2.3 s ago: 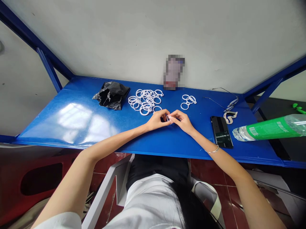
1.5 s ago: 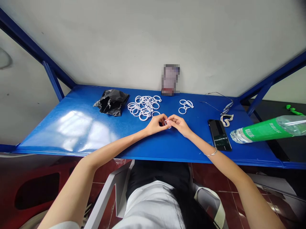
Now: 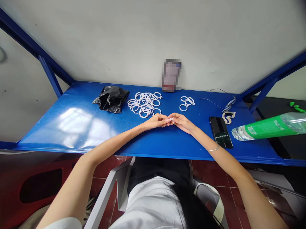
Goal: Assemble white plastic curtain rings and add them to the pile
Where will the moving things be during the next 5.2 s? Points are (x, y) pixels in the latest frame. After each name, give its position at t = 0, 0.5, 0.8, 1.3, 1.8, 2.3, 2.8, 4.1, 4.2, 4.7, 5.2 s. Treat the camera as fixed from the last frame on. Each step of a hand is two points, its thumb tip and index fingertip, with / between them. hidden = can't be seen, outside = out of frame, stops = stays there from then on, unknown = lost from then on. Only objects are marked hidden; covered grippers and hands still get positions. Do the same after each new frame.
right hand: (172, 119)/(169, 119) (171, 121)/(169, 121) (170, 121)/(169, 121) (170, 121)/(169, 121) (170, 122)/(171, 123) stops

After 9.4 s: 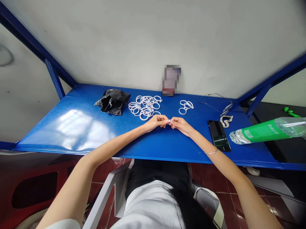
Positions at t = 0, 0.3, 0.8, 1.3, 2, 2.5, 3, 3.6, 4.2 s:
left hand: (169, 121)/(168, 124) (170, 122)/(168, 124) (171, 123)/(168, 126) (171, 122)/(167, 127) (171, 121)/(167, 127) (171, 122)/(168, 130) (171, 124)/(167, 132) stops
right hand: (171, 122)/(171, 124) (170, 122)/(171, 125) (169, 123)/(170, 127) (170, 122)/(170, 128) (169, 122)/(170, 128) (171, 123)/(170, 129) stops

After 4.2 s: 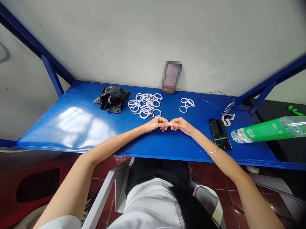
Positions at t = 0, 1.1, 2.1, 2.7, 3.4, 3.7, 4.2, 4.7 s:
white plastic curtain ring: (170, 124) (170, 120) (167, 119) (166, 117) (167, 117) (167, 118) (170, 113) (185, 108)
left hand: (172, 124)/(167, 131) (170, 120)/(168, 126) (169, 115)/(169, 118) (171, 119)/(170, 112) (170, 122)/(170, 112) (171, 122)/(170, 114) (170, 120)/(168, 107) (160, 109)/(161, 104)
right hand: (170, 124)/(171, 129) (171, 119)/(170, 124) (171, 119)/(170, 118) (172, 117)/(171, 116) (173, 118)/(171, 116) (173, 118)/(172, 118) (176, 114)/(175, 114) (190, 107)/(189, 106)

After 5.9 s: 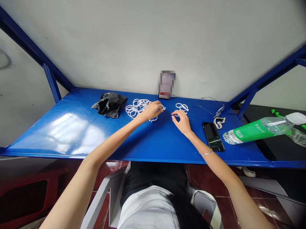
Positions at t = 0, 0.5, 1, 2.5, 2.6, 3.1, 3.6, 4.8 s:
white plastic curtain ring: (160, 108) (162, 119) (163, 119) (167, 120) (167, 121) (167, 122) (167, 123) (167, 124)
left hand: (162, 110)/(160, 112) (168, 123)/(167, 115) (168, 124)/(167, 117) (167, 119)/(165, 123) (167, 120)/(166, 126) (167, 121)/(166, 128) (168, 123)/(166, 130) (167, 124)/(165, 129)
right hand: (173, 116)/(172, 115) (168, 120)/(166, 119) (169, 119)/(166, 120) (169, 119)/(168, 125) (168, 120)/(169, 126) (168, 121)/(168, 128) (168, 122)/(167, 128) (167, 124)/(167, 130)

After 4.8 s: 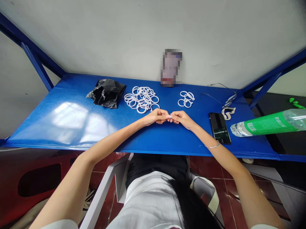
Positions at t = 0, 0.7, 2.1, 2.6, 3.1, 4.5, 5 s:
white plastic curtain ring: (170, 117) (171, 117) (171, 113) (172, 110) (172, 110) (175, 111) (175, 111)
left hand: (171, 117)/(168, 121) (171, 116)/(168, 120) (172, 112)/(169, 110) (172, 113)/(166, 114) (168, 111)/(166, 114) (169, 111)/(169, 109) (168, 112)/(168, 110)
right hand: (170, 116)/(170, 121) (170, 115)/(170, 121) (171, 113)/(171, 117) (171, 114)/(170, 116) (172, 114)/(170, 108) stops

